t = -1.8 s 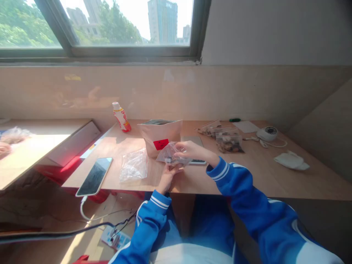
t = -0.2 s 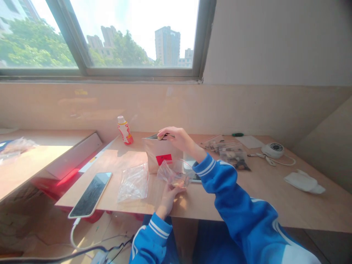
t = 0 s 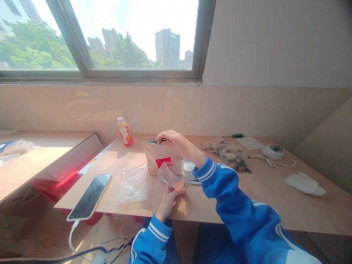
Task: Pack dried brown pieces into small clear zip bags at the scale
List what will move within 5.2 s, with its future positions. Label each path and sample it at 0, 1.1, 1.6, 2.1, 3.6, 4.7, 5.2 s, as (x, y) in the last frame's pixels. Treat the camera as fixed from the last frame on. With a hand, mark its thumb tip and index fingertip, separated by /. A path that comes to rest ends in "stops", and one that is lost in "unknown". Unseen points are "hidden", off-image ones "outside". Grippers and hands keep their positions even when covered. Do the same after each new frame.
left hand: (183, 184)/(179, 176) (182, 185)/(180, 177) (182, 187)/(177, 177) (184, 188)/(178, 179) (186, 187)/(185, 181) (184, 187)/(182, 180) (173, 179)/(172, 174)
right hand: (164, 140)/(156, 144) (182, 176)/(177, 180) unknown

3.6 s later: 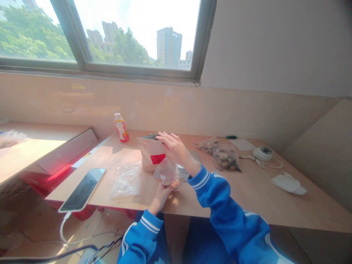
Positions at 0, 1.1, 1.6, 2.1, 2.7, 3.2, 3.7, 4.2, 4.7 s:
clear zip bag: (167, 173) (167, 171) (171, 173) (171, 176) (171, 173) (175, 176) (175, 176) (174, 174) (172, 174)
left hand: (178, 183)/(178, 177) (177, 183)/(175, 176) (166, 175)/(167, 171) (166, 177)/(166, 173) (172, 182)/(167, 174) (172, 181)/(169, 178) (170, 180)/(170, 174) (167, 179)/(166, 176) (168, 180)/(168, 177)
right hand: (163, 143)/(155, 138) (177, 157)/(171, 156) (173, 176)/(165, 171) (172, 180)/(174, 185) (172, 182)/(167, 177) (170, 179)/(169, 177) (171, 179)/(172, 180) (190, 175)/(189, 175) (156, 135)/(151, 140)

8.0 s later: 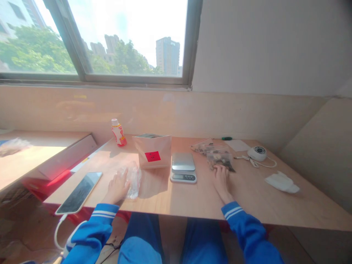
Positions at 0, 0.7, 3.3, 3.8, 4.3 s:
clear zip bag of dried brown pieces: (221, 161) (223, 162) (168, 166) (174, 155) (174, 157)
left hand: (127, 180)/(126, 170) (151, 167)/(155, 163) (162, 162)/(165, 166) (158, 161)/(164, 165) (170, 165)/(174, 158)
right hand: (216, 170)/(214, 167) (214, 158)/(213, 153) (165, 160)/(165, 163) (180, 146)/(181, 148) (180, 143)/(179, 146)

